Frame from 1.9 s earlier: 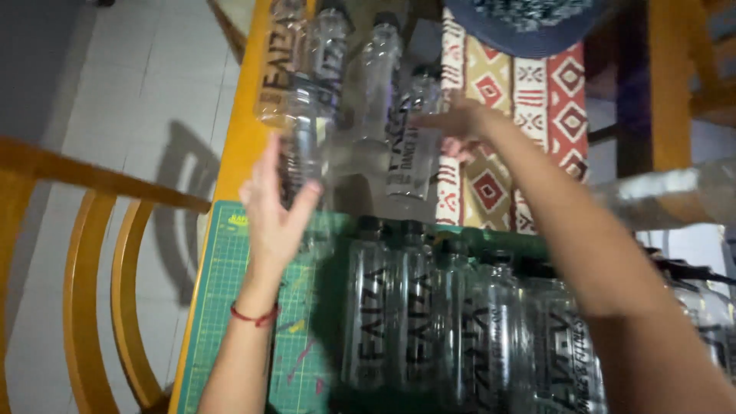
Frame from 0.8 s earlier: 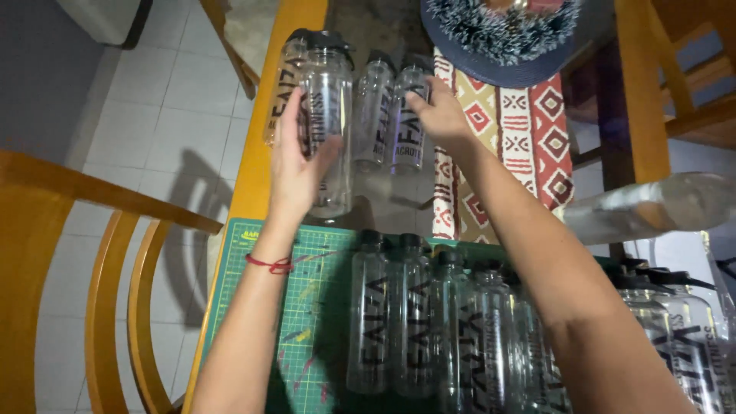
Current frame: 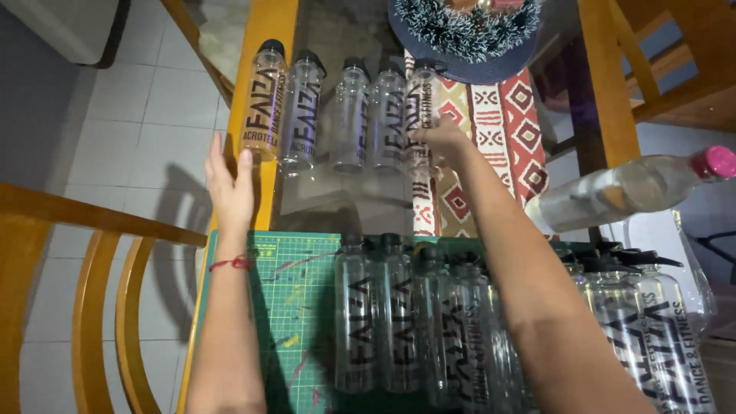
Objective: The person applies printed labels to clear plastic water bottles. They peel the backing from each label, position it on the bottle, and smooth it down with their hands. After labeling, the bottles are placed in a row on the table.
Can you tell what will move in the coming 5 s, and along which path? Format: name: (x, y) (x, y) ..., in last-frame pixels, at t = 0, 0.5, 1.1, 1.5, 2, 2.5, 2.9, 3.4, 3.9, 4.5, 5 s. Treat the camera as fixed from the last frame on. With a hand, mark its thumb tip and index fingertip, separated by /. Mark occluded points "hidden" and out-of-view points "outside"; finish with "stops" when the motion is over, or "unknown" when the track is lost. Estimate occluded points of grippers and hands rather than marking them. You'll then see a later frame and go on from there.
clear FAIZA bottle with black cap: (423, 117) (406, 115) (404, 125) stops
clear FAIZA bottle with black cap: (398, 315) (398, 315) (398, 315) (398, 315) (398, 315) (388, 299) (386, 290) (459, 132) (435, 121) stops
clear FAIZA bottle with black cap: (355, 314) (355, 314) (355, 314) (355, 314) (355, 307) (341, 302) (339, 298) (358, 251) (329, 244) (372, 218) (394, 183)
left hand: (248, 147)/(218, 131) (269, 152)/(242, 131) (267, 156)/(232, 136) (316, 242)/(277, 207) (377, 346)/(335, 306) (358, 344)/(318, 305) (344, 337)/(314, 298) (366, 290)/(327, 245) (331, 286)/(302, 245) (377, 255)/(343, 213) (408, 221)/(368, 177)
right hand: (402, 138)/(428, 125) (396, 131)/(422, 126) (440, 171)/(447, 136) (596, 361)/(622, 307) outside/(425, 400) (401, 376)/(363, 332) (374, 359)/(355, 332) (440, 193)/(436, 149) (455, 158)/(457, 146) (460, 174)/(460, 153) (422, 170)/(442, 138)

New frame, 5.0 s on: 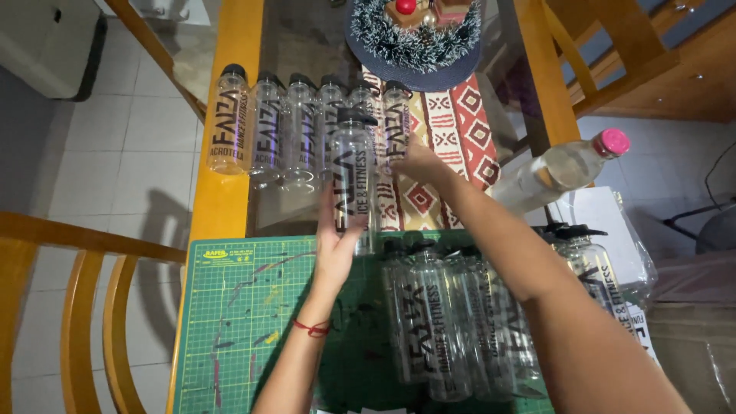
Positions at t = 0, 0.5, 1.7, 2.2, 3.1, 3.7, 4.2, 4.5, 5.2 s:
clear FAIZA bottle with black cap: (353, 182) (349, 108) (422, 127) stops
clear FAIZA bottle with black cap: (566, 315) (566, 315) (566, 315) (566, 315) (551, 308) (572, 281) (473, 112) (456, 124) (455, 126)
clear FAIZA bottle with black cap: (519, 310) (519, 310) (519, 310) (519, 310) (517, 311) (419, 295) (363, 278) (346, 272) (355, 144)
left hand: (367, 213)/(329, 179) (370, 153)/(341, 122) (406, 219)/(408, 190) (456, 348)/(421, 300) (541, 377)/(492, 312) (429, 352)/(389, 295) (371, 339)/(335, 290) (360, 327)/(319, 279) (388, 212)/(344, 162)
right hand: (386, 171)/(403, 141) (372, 112)/(377, 124) (417, 146)/(434, 136) (606, 334)/(624, 299) (546, 368)/(605, 334) (582, 347)/(613, 309) (465, 134)/(489, 131) (451, 145)/(484, 130) (372, 163)/(376, 141)

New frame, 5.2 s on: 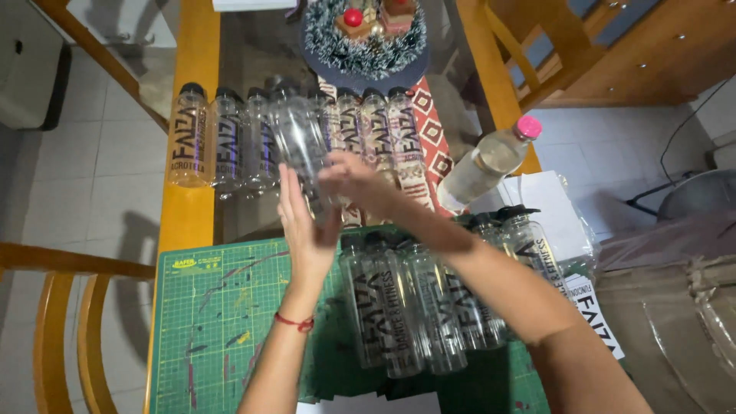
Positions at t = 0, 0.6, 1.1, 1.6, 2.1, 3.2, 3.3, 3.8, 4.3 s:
clear FAIZA bottle with black cap: (301, 149) (434, 95) (433, 118) (441, 120) (456, 110) (447, 125) (446, 123) (436, 122) (439, 121)
left hand: (337, 209)/(289, 167) (260, 238)/(226, 215) (232, 242)/(199, 225) (231, 243)/(203, 228) (233, 244)/(206, 228) (238, 245)/(206, 229) (238, 246)/(207, 231) (239, 248)/(209, 233) (247, 246)/(219, 229)
right hand: (314, 165)/(321, 146) (419, 117)/(459, 95) (428, 125)/(446, 118) (439, 123)/(453, 110) (439, 125)/(466, 99) (431, 119)/(453, 121) (425, 115)/(452, 117) (379, 135)/(424, 120) (373, 140)/(420, 120)

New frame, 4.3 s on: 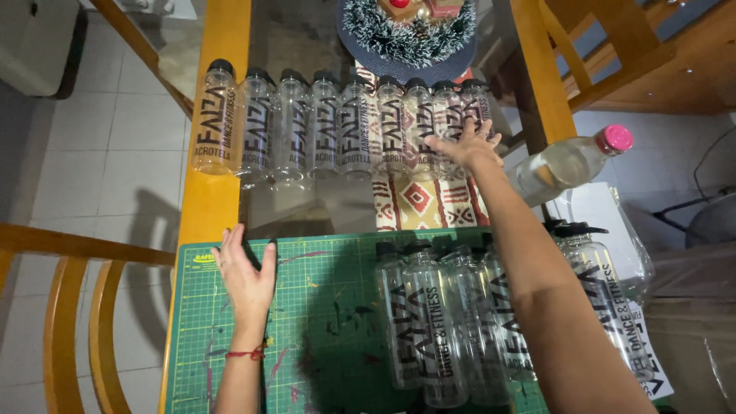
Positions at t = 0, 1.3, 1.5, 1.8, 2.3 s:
left hand: (275, 246)/(246, 226) (345, 189)/(328, 150) (330, 187)/(311, 151) (330, 227)/(303, 199) (476, 354)/(406, 296)
right hand: (420, 140)/(470, 121) (428, 142)/(466, 123) (429, 142)/(466, 119) (450, 192)/(461, 147) (504, 387)/(499, 353)

